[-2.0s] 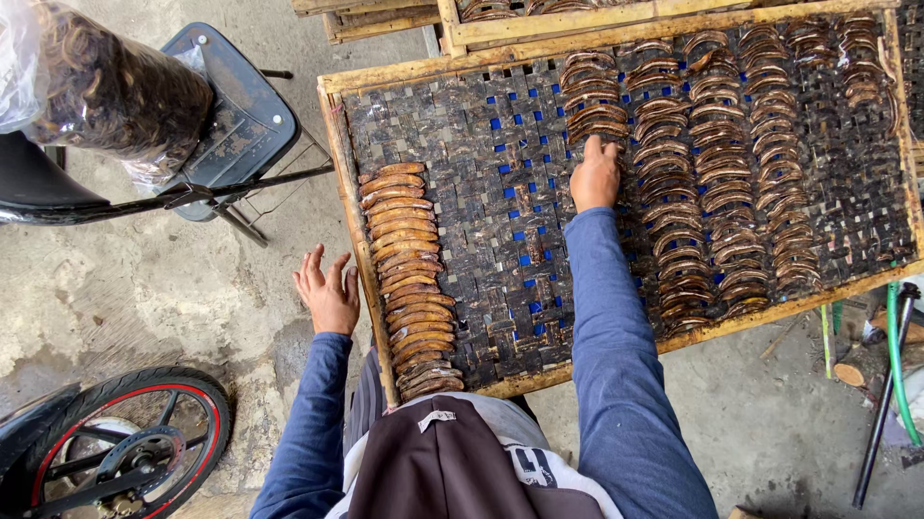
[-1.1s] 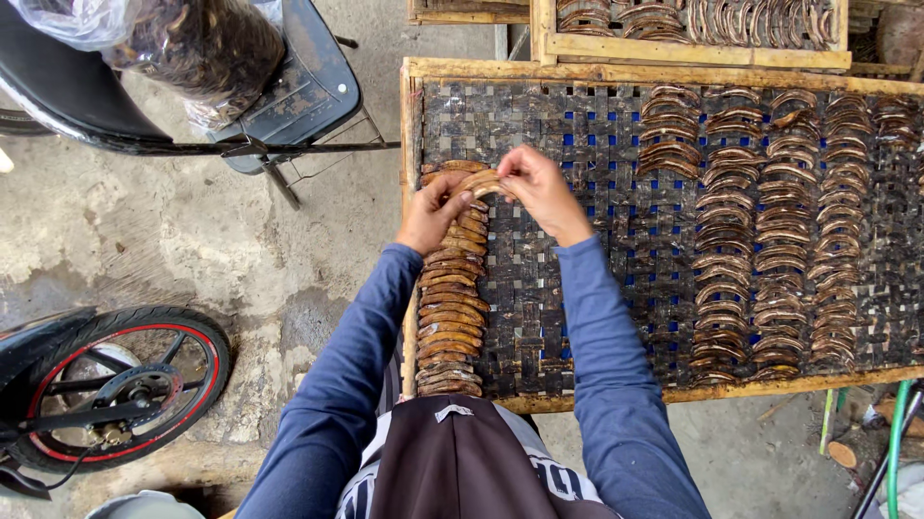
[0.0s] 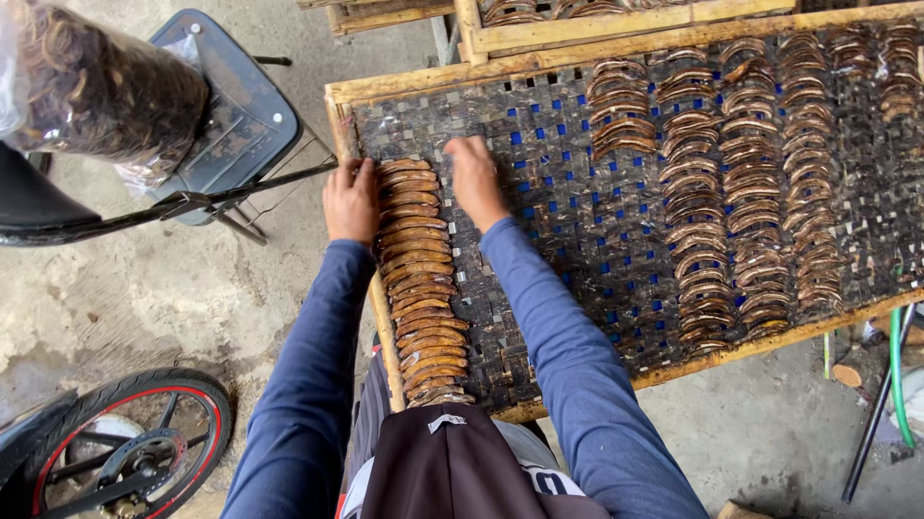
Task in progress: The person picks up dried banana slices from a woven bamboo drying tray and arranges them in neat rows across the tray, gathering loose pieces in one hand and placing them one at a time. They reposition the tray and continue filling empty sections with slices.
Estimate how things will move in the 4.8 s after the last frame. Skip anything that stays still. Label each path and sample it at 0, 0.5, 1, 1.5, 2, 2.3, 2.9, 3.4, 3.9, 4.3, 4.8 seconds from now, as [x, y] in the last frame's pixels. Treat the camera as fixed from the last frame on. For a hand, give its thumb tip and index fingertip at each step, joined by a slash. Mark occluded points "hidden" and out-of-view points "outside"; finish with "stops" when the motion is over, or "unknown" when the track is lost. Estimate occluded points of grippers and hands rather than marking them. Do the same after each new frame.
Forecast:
curved dried banana slice: [624, 144] [623, 137] [628, 131] [600, 119] [381, 147] [393, 142] stops
pair of dried banana slices: [622, 128] [622, 128] [622, 128] [622, 128] [622, 128] [622, 128] [622, 128] [621, 94] [620, 91] [637, 101] [509, 117]
left hand: [372, 173]/[368, 156] [370, 252]/[365, 238] [379, 269]/[375, 257] [381, 246]/[379, 237] [369, 196]/[363, 174] [380, 181]/[372, 148] [372, 209]/[368, 189] [373, 258]/[368, 240] [377, 263]/[371, 245] [388, 211]/[378, 186] [384, 185]/[375, 165]
right hand: [457, 151]/[448, 147] [584, 142]/[602, 137] [631, 140]/[636, 138] [602, 121]/[605, 122] [415, 143]/[402, 135] [419, 140]/[405, 127] [575, 104]/[579, 92] [585, 111]/[606, 94] [593, 113]/[609, 103] [641, 99]/[642, 94] [524, 111]/[525, 109]

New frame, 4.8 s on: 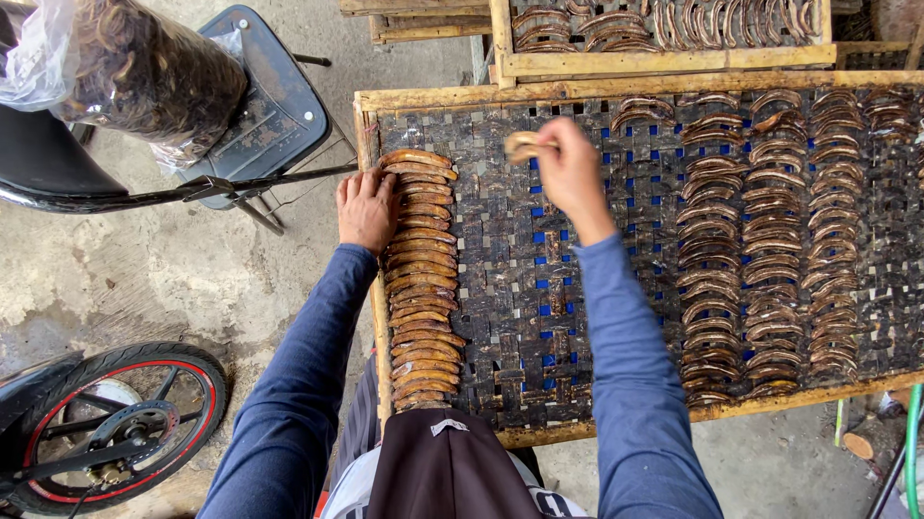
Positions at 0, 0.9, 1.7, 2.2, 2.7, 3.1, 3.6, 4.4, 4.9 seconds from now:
pair of dried banana slices: [528, 143] [413, 136] stops
dark dried banana slice clump: [642, 111] [642, 111] [642, 111] [647, 103] [643, 106] [644, 106] [579, 95] [402, 117] [412, 114]
left hand: [397, 195]/[391, 174] [403, 195]/[389, 170] [399, 182]/[381, 149] [374, 247]/[364, 226] [353, 281]/[344, 263] [343, 285]/[336, 271] [337, 276]/[331, 263] [321, 300]/[314, 289] [329, 321]/[323, 305]
right hand: [542, 140]/[543, 139] [442, 166]/[454, 158] [467, 158]/[461, 154] [608, 106]/[642, 79] [631, 122]/[621, 99] [621, 120]/[623, 113] [593, 92]/[594, 87] [423, 105]/[409, 91] [525, 221]/[522, 208]

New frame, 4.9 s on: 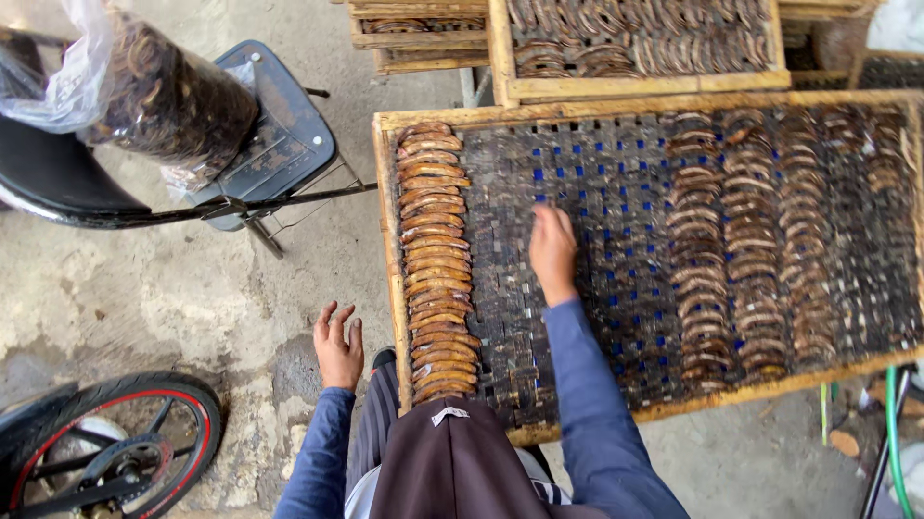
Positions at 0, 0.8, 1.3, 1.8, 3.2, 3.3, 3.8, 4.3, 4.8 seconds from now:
thin dried banana slice: [707, 385] [707, 385] [705, 381] [717, 383] [501, 419] stops
thin dried banana slice: hidden hidden hidden [713, 379] [713, 379] [713, 379] [713, 379] [712, 380] [553, 415]
left hand: [356, 323]/[351, 308] [429, 400]/[417, 368] [452, 442]/[437, 428] [520, 463]/[516, 450] [506, 465]/[502, 457] [505, 467]/[500, 458] [527, 460]/[518, 464] [531, 455]/[523, 456] [515, 439]/[520, 424]
right hand: [540, 220]/[537, 208] [600, 408]/[617, 393] [690, 409]/[714, 409] [743, 405]/[758, 412] [555, 443]/[555, 439] [558, 444]/[558, 440] [665, 404]/[669, 399] [714, 399]/[726, 404] [588, 440]/[590, 435]

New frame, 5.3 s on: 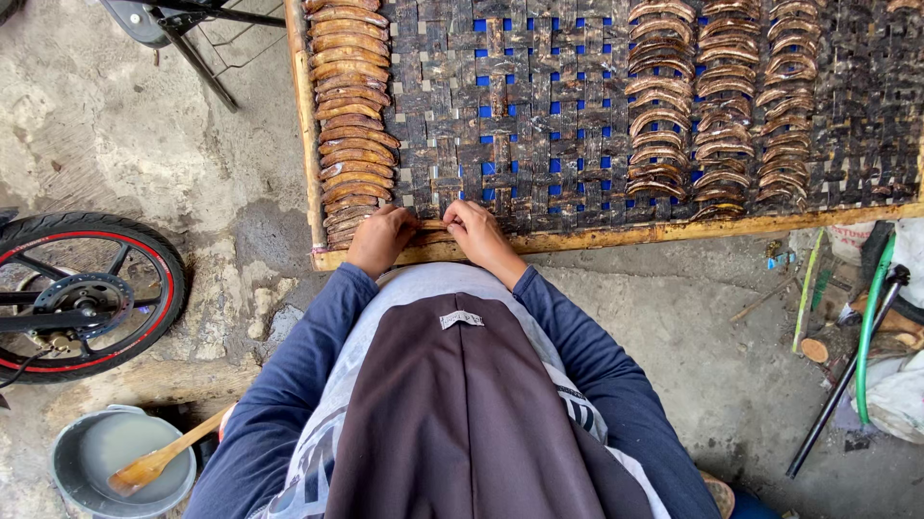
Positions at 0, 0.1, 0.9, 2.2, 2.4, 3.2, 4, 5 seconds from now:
pair of dried banana slices: [655, 183] [655, 183] [660, 179] [420, 213] [423, 209] [427, 211] [436, 208] [436, 208]
left hand: [410, 231]/[412, 226] [413, 232]/[413, 229] [416, 223]/[413, 215] [390, 221]/[385, 209] [402, 226]/[401, 209] [397, 198]/[398, 190] [393, 213]/[392, 202] [384, 223]/[384, 214]
right hand: [450, 228]/[451, 221] [452, 227]/[451, 222] [621, 177]/[648, 178] [442, 213]/[443, 202] [451, 210]/[449, 197] [460, 210]/[448, 197] [628, 141]/[660, 122] [652, 155]/[661, 147]

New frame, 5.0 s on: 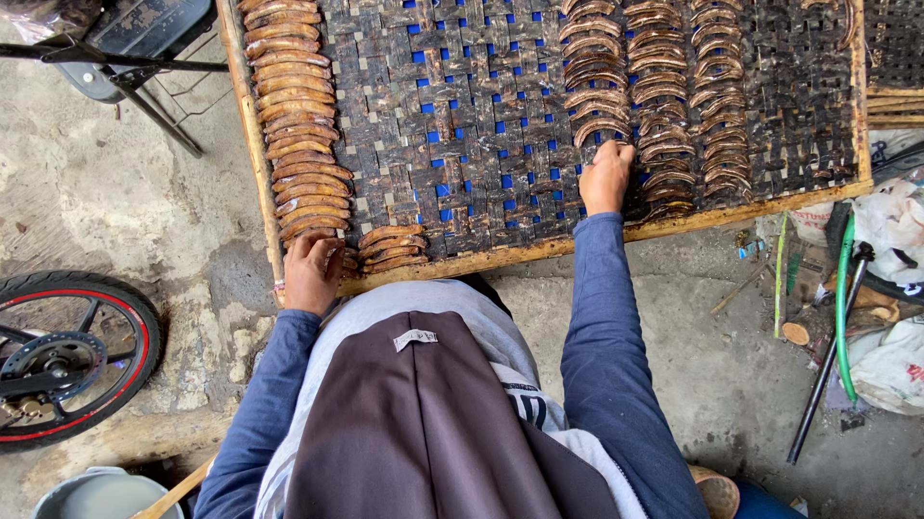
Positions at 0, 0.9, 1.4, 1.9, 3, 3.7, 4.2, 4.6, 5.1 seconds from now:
bunch of dried banana slices: [606, 151] [451, 189] [434, 189] [431, 197] [461, 192] [475, 184] [447, 160] [436, 182] [440, 173]
curved dried banana slice: [601, 128] [601, 128] [603, 108] [608, 119] [598, 93] [497, 158] [461, 170] [446, 192] hidden
left hand: [338, 253]/[338, 244] [447, 182]/[455, 182] [419, 184]/[431, 188] [421, 188]/[430, 190] [460, 186]/[459, 187] [467, 182]/[471, 180] [464, 179]/[457, 161] [447, 199]/[447, 189] [449, 188]/[442, 176]
right hand: [594, 162]/[600, 154] [527, 167]/[534, 157] [573, 120]/[591, 108] [615, 120]/[614, 113] [600, 102]/[603, 74] [514, 165]/[520, 160] [487, 175]/[480, 174] [565, 114]/[569, 100] [609, 23]/outside

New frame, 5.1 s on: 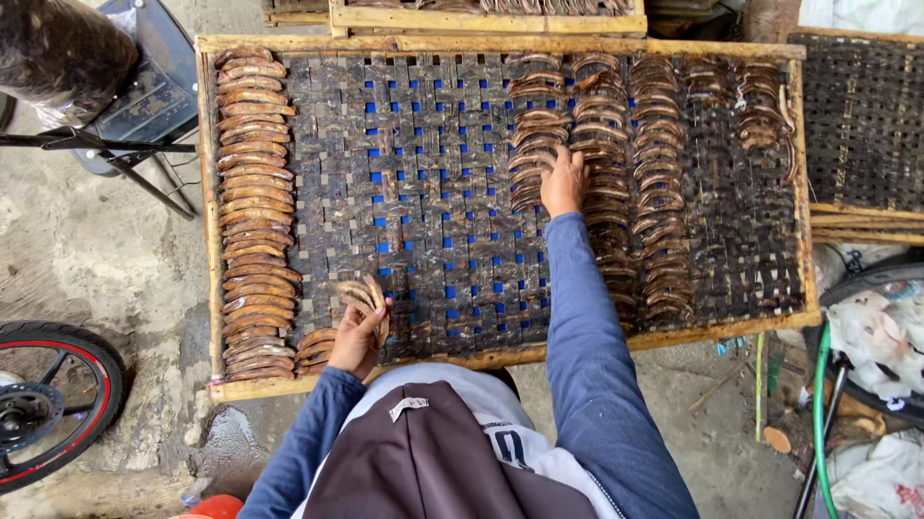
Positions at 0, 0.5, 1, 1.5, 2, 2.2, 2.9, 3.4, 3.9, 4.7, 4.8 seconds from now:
bunch of dried banana slices: [364, 303] [411, 286] [425, 253] [437, 274] [413, 269] [418, 262] [402, 258] [411, 263] stops
pale dried banana slice clump: [537, 159] [546, 152] [446, 243] [463, 280] [453, 255] [440, 223] [396, 241] hidden hidden hidden hidden
dried banana slice clump: [540, 137] [540, 137] [540, 137] [540, 137] [540, 137] [540, 137] [540, 137] [542, 130] [541, 150] [419, 279] [419, 282]
left hand: [380, 309]/[376, 295] [425, 294]/[420, 284] [439, 256]/[435, 246] [455, 288]/[454, 267] [405, 256]/[422, 254] [406, 255]/[420, 249] [410, 251]/[412, 244] [420, 256]/[420, 253] [419, 258]/[417, 250] [418, 259]/[424, 258] [420, 260]/[425, 258]
right hand: [542, 169]/[557, 145] [554, 157]/[558, 149] [454, 290]/[450, 265] [457, 264]/[453, 245] [472, 237]/[469, 231] [458, 232]/[458, 226] [460, 255]/[459, 251] [509, 136]/[531, 120] [549, 146]/[559, 140] [504, 199]/[502, 188] [542, 146]/[546, 133]

